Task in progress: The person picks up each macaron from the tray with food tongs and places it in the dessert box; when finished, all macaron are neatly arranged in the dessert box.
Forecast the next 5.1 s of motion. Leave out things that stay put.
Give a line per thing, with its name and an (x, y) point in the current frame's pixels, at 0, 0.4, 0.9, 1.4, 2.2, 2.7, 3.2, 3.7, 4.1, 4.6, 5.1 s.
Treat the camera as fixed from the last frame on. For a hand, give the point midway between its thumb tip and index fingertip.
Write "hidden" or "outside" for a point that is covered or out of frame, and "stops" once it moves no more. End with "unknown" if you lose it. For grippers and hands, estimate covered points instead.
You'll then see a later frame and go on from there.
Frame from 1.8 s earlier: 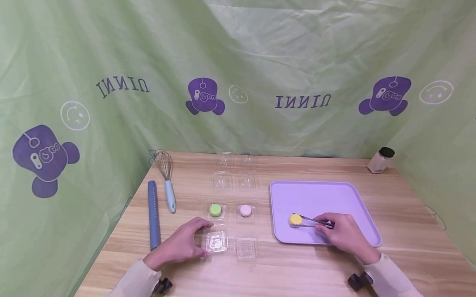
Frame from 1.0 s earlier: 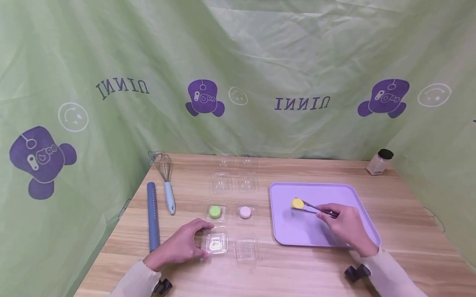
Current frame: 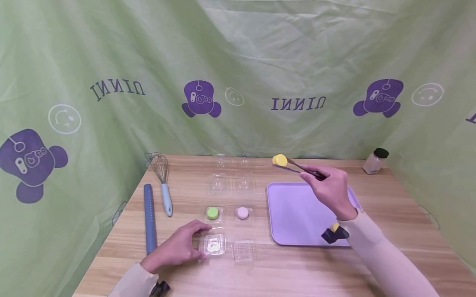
metal food tongs: (300, 169) (280, 172) (253, 189) (234, 208) (225, 228) (225, 234) (224, 237) (224, 239) (224, 240) (224, 239) (229, 223)
yellow macaron: (280, 160) (257, 166) (231, 185) (214, 208) (206, 233) (207, 239) (209, 242) stops
right hand: (303, 171) (282, 175) (256, 191) (237, 210) (226, 232) (226, 237) (226, 239) (226, 241) (226, 242) (227, 240) (234, 225)

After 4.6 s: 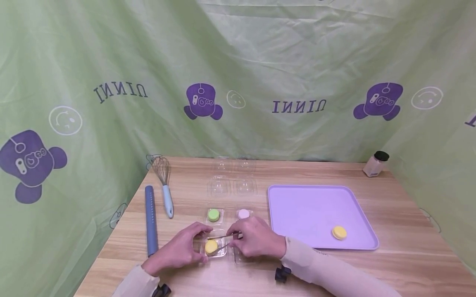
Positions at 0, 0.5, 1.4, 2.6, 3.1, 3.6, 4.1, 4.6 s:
metal food tongs: (225, 241) (230, 225) (303, 182) (359, 227) (359, 231) (357, 229) (357, 228) (356, 225)
yellow macaron: (339, 233) (339, 233) (339, 233) (339, 233) (340, 230) (338, 227) (337, 226) (336, 223)
clear plastic dessert box base: (244, 258) (244, 258) (244, 258) (247, 252) (246, 248) stops
left hand: (209, 247) (209, 242) (234, 247) (239, 250) stops
right hand: (228, 242) (235, 227) (306, 184) (364, 232) (364, 236) (363, 233) (363, 233) (361, 229)

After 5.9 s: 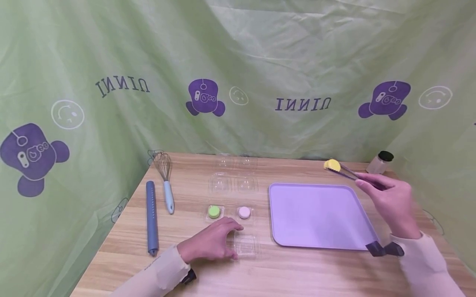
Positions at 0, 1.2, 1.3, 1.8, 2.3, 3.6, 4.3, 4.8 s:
metal food tongs: (354, 176) (284, 197) (280, 200) (268, 224) (266, 238) stops
yellow macaron: (332, 166) (261, 197) (257, 201) (248, 230) (249, 245) stops
right hand: (359, 180) (287, 200) (284, 203) (271, 227) (270, 239) (265, 240) (266, 241) (268, 237)

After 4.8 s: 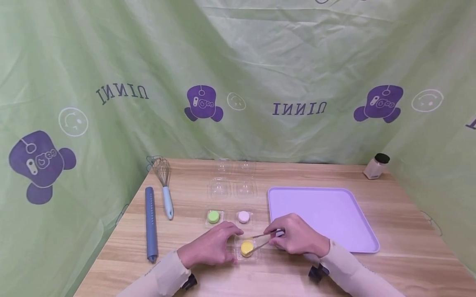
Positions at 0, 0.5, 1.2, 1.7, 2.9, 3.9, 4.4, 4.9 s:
metal food tongs: (263, 240) (268, 226) (300, 184) (331, 169) (381, 180) (386, 201) (383, 207) (379, 207)
right hand: (268, 240) (273, 227) (304, 188) (335, 171) (388, 183) (394, 203) (391, 204) (386, 205)

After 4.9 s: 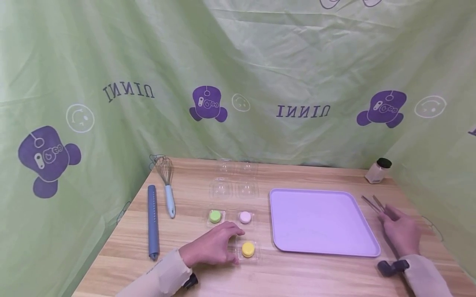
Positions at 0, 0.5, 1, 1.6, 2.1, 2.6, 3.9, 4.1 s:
left hand: (241, 250) (242, 250) (241, 249) (236, 233) (215, 183) (205, 155) (213, 159) (214, 161)
right hand: (388, 209) (387, 209) (388, 209) (398, 192) (380, 159) (331, 134) (234, 159) (232, 162)

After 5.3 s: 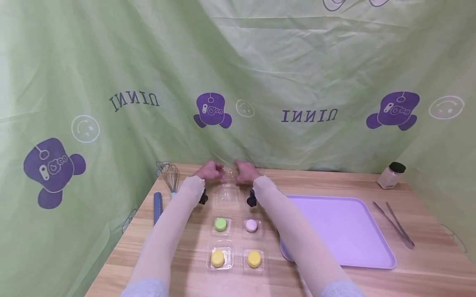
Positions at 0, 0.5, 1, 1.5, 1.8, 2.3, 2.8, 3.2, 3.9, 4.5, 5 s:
clear plastic domed lid: (230, 172) (228, 163) (226, 171) (224, 179) (224, 181) (225, 192) (220, 217) (220, 223) stops
left hand: (223, 173) (221, 161) (218, 162) (219, 176) (220, 179) (221, 192) (217, 216) (214, 224) stops
right hand: (235, 172) (233, 160) (233, 166) (230, 179) (228, 181) (232, 188) (224, 217) (221, 225) stops

